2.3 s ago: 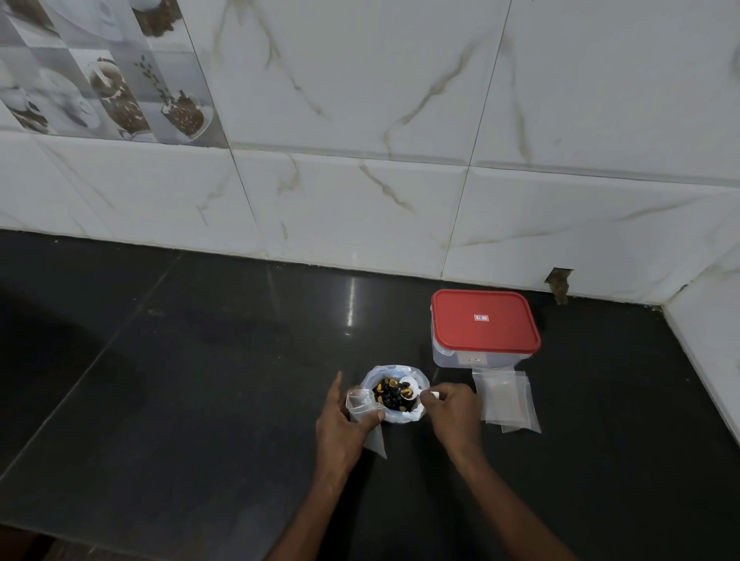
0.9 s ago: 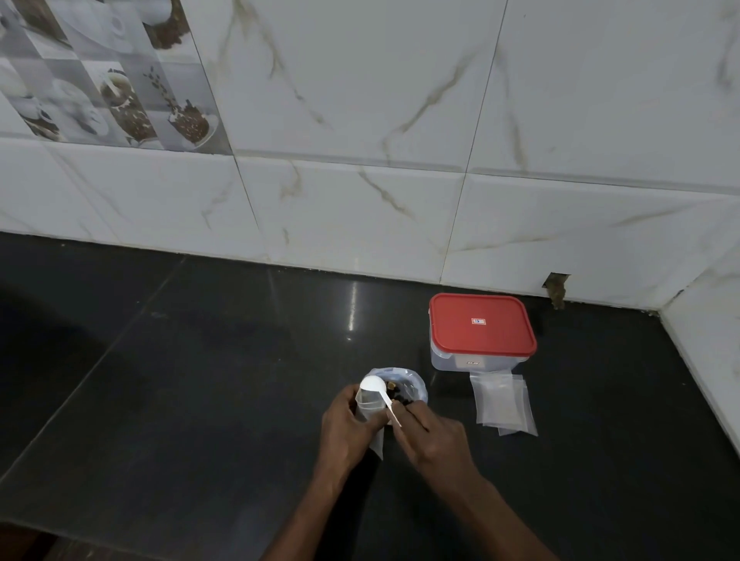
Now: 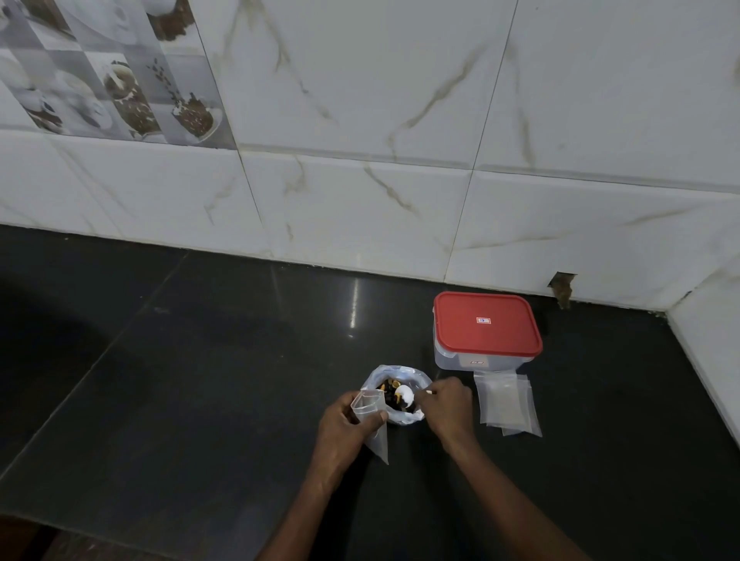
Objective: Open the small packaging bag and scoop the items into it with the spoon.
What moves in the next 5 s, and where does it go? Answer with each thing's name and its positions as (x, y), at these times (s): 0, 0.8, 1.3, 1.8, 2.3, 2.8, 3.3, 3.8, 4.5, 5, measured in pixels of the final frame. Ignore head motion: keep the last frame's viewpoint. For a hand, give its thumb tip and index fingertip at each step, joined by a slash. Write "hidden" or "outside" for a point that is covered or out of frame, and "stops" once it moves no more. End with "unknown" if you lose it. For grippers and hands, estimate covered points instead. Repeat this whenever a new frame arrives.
white plastic spoon: (410, 394) (397, 384) (383, 393) (403, 393) (405, 392) (385, 395) (410, 389) (414, 400) (408, 402) (412, 395)
left hand: (384, 416)/(375, 401) (389, 419)/(370, 395) (392, 419)/(375, 396) (386, 421)/(373, 400) (388, 421)/(373, 398) (394, 418)/(378, 395) (394, 420)/(373, 392) (397, 418)/(376, 390) (397, 424)/(372, 395) (399, 426)/(373, 396)
right hand: (422, 395)/(423, 410) (413, 391)/(410, 401) (407, 414)/(403, 406) (407, 402)/(408, 400) (420, 397)/(422, 406) (400, 415)/(397, 413) (417, 396)/(418, 404) (431, 385)/(441, 390) (417, 411)/(426, 404) (423, 438)/(429, 428)

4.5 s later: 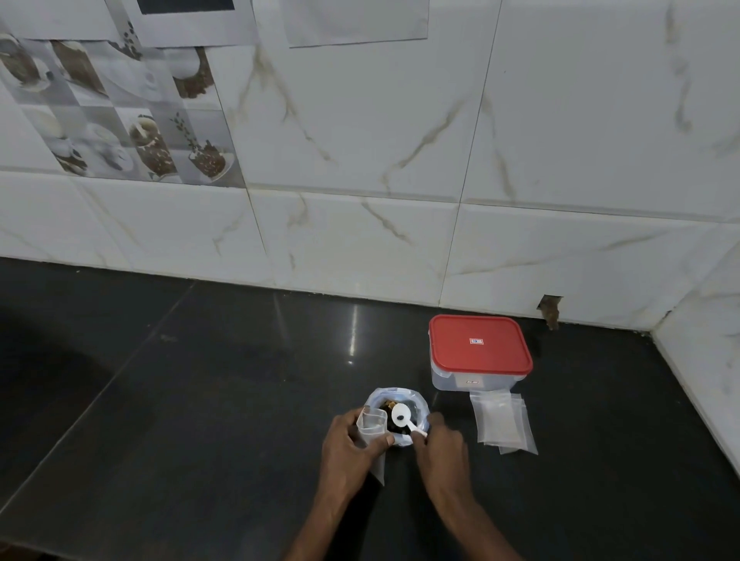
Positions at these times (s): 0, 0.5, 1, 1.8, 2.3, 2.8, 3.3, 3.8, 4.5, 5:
small clear zip bag: (373, 437) (374, 438) (380, 437) (430, 434) (434, 438) (447, 455) (448, 457) (436, 449) stops
left hand: (396, 441)/(371, 413) (398, 442)/(373, 414) (406, 441)/(382, 412) (424, 437)/(425, 430) (427, 419)/(429, 420) (432, 433)/(435, 435) (443, 439)/(439, 440) (426, 436)/(432, 436) (426, 437)/(429, 434) (440, 434)/(438, 437)
right hand: (415, 429)/(424, 423) (422, 456)/(427, 446) (420, 408)/(429, 400) (443, 420)/(447, 400) (445, 415)/(439, 412) (442, 431)/(440, 429) (443, 438)/(440, 441) (443, 436)/(441, 437) (451, 435)/(448, 435) (449, 439)/(446, 440)

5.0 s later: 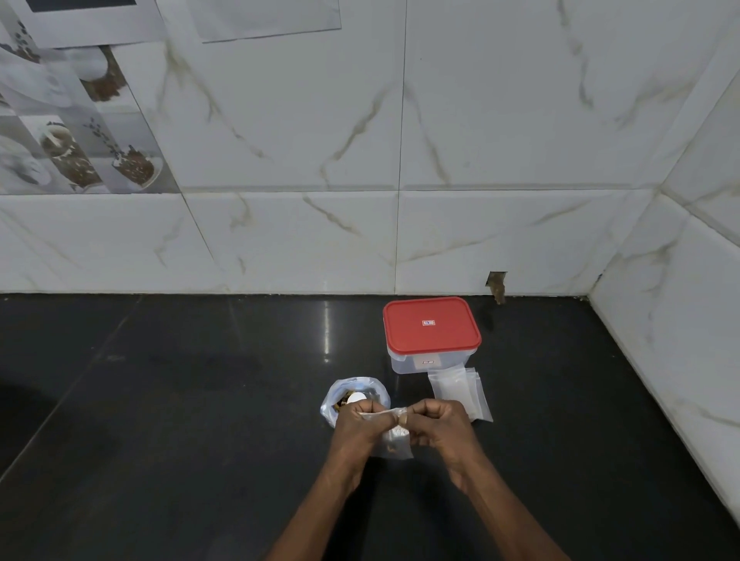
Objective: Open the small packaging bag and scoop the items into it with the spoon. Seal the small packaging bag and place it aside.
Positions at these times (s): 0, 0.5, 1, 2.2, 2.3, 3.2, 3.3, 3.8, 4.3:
small clear zip bag: (394, 434) (407, 407) (413, 394) (408, 387) stops
small clear zip bag: (458, 390) (458, 390) (458, 390) (450, 395) (447, 397) (404, 383) (397, 384) (401, 393) (392, 403)
left hand: (396, 415)/(395, 418) (395, 392)/(392, 406) (363, 403)/(365, 389) (338, 415)/(326, 407) (338, 412)/(324, 404) (425, 387)/(401, 380) (426, 384)/(394, 377) (406, 398)/(378, 362) (406, 408)/(384, 377)
right hand: (403, 419)/(400, 420) (416, 408)/(411, 405) (428, 392)/(432, 398) (457, 427)/(456, 398) (457, 426)/(464, 391) (417, 405)/(413, 401) (415, 409)/(410, 403) (408, 388)/(401, 377) (390, 390)/(386, 397)

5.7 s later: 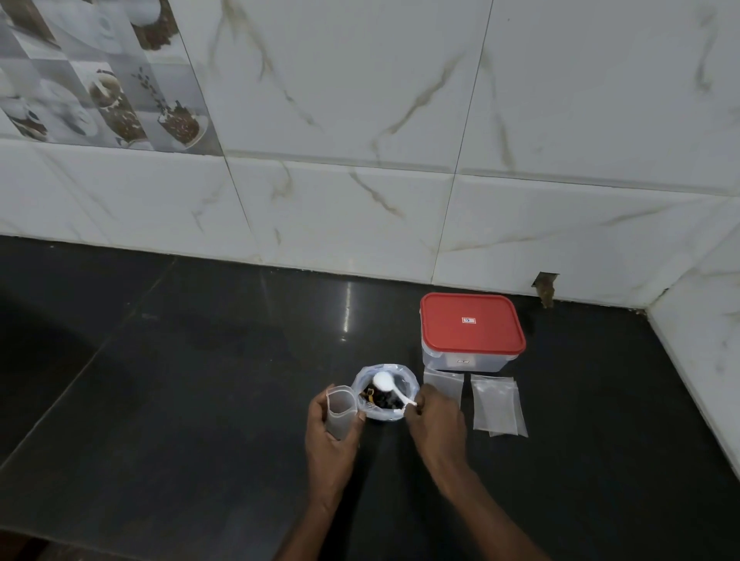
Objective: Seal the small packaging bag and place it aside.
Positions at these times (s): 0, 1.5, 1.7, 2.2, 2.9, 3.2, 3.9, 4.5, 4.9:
white plastic spoon: (391, 386) (388, 388) (387, 387) (392, 376) (374, 386) (399, 387) (390, 393) (394, 389) (371, 392)
small clear zip bag: (341, 412) (351, 406) (349, 404) (356, 405) (359, 399) (351, 405) (352, 405) (350, 404) (356, 404)
left hand: (366, 415)/(342, 390) (370, 412)/(352, 389) (368, 411)/(351, 387) (373, 411)/(355, 386) (377, 407)/(357, 382) (370, 411)/(350, 389) (368, 412)/(353, 389) stops
right hand: (412, 402)/(414, 402) (403, 393)/(397, 391) (407, 392)/(400, 394) (420, 384)/(416, 386) (400, 411)/(397, 406) (409, 407)/(407, 406) (401, 397)/(396, 398) (415, 390)/(409, 391) (390, 406)/(384, 411)

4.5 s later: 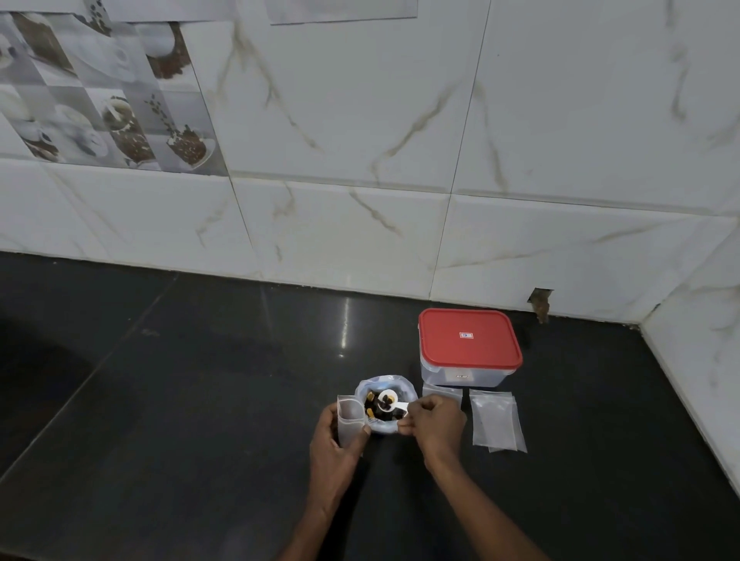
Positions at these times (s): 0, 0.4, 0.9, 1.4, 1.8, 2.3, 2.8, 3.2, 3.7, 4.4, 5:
white plastic spoon: (394, 403) (372, 404) (397, 397) (390, 397) (389, 405) (391, 403) (397, 399) (368, 407) (399, 397) hidden hidden
small clear zip bag: (350, 420) (357, 420) (357, 418) (354, 416) (353, 415) (353, 417) (352, 419) (356, 420) (355, 419) (416, 409) (422, 401)
left hand: (369, 430)/(353, 407) (377, 429)/(357, 403) (375, 426)/(356, 404) (373, 425)/(358, 404) (371, 423)/(354, 400) (369, 428)/(356, 404) (371, 430)/(353, 406) (377, 428)/(358, 406) (375, 427)/(356, 404) (405, 419)/(400, 400) (415, 428)/(416, 417)
right hand: (415, 405)/(409, 407) (390, 421)/(385, 426) (409, 416)/(406, 421) (390, 436)/(389, 421) (408, 409)/(404, 411) (400, 413)/(397, 418) (417, 403)/(413, 405) (385, 436)/(380, 432) (417, 404)/(413, 402) (432, 397)/(427, 394) (441, 398)/(439, 399)

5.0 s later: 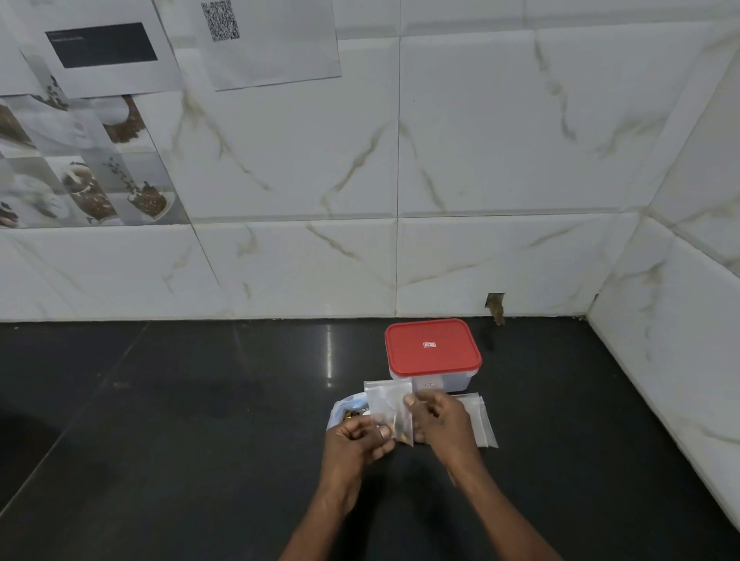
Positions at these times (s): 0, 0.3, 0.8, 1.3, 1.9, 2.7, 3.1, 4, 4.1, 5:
small clear zip bag: (390, 409) (387, 406) (394, 421) (406, 438) (410, 448) (408, 441) (405, 440) (403, 454) (403, 459) (397, 456)
left hand: (386, 437)/(386, 426) (384, 431)/(384, 423) (390, 431)/(391, 418) (392, 423)/(394, 425) (394, 424)/(398, 430) (389, 416)/(386, 433) (388, 417)/(384, 435) (391, 432)/(395, 434) (401, 435)/(402, 435) (393, 436)/(395, 439)
right hand: (406, 403)/(405, 405) (408, 417)/(404, 424) (404, 430)/(400, 419) (407, 417)/(402, 414) (402, 421)/(401, 423) (400, 411)/(401, 417) (403, 414)/(404, 425) (409, 432)/(406, 434) stops

